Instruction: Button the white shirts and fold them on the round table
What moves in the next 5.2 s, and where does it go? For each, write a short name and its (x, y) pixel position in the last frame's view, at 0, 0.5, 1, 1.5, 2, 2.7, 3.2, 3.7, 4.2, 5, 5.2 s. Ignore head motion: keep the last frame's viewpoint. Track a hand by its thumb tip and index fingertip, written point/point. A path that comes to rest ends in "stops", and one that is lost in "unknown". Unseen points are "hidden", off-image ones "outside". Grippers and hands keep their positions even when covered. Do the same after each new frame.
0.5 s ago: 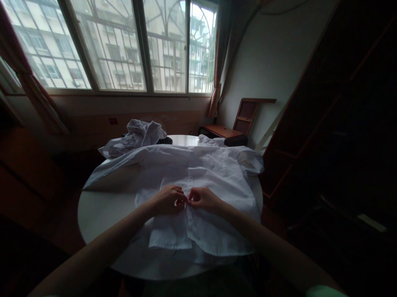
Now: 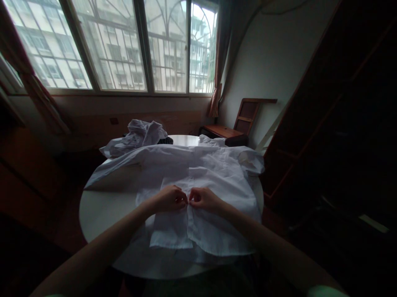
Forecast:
left hand: (182, 203)/(186, 206) (183, 205)/(186, 207) (183, 204)/(185, 206) (181, 196)/(183, 199) (181, 202)/(183, 199) (173, 206)/(176, 205) stops
right hand: (191, 204)/(190, 203) (192, 204)/(188, 202) (191, 204)/(188, 202) (191, 201)/(188, 200) (192, 195)/(191, 196) (209, 201)/(206, 202) (210, 200)/(207, 201) (210, 202)/(210, 201) (218, 213)/(218, 214) (214, 255)/(207, 239) (210, 257)/(205, 246)

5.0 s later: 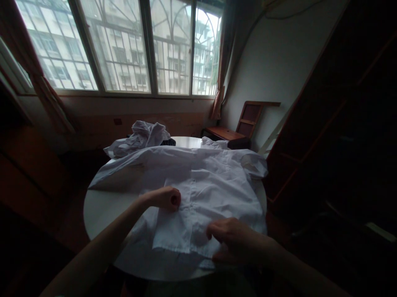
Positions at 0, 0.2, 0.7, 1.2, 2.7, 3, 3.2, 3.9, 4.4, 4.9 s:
white button-up shirt: (193, 190) (193, 190) (193, 190) (194, 191) (198, 193) stops
left hand: (173, 208)/(177, 208) (173, 208)/(177, 208) (176, 207)/(176, 208) (172, 200)/(164, 200) (102, 226)/(102, 216) (97, 259)/(105, 246) (113, 259)/(136, 240) (181, 270)/(184, 276) (128, 226)/(128, 215) (128, 205)/(129, 200)
right hand: (216, 258)/(210, 241) (213, 260)/(207, 248) (198, 257)/(196, 246) (202, 247)/(200, 245) (306, 226)/(293, 211) (300, 242)/(281, 219) (261, 252)/(238, 238) (249, 247)/(232, 239) (269, 215)/(266, 214) (267, 208)/(261, 211)

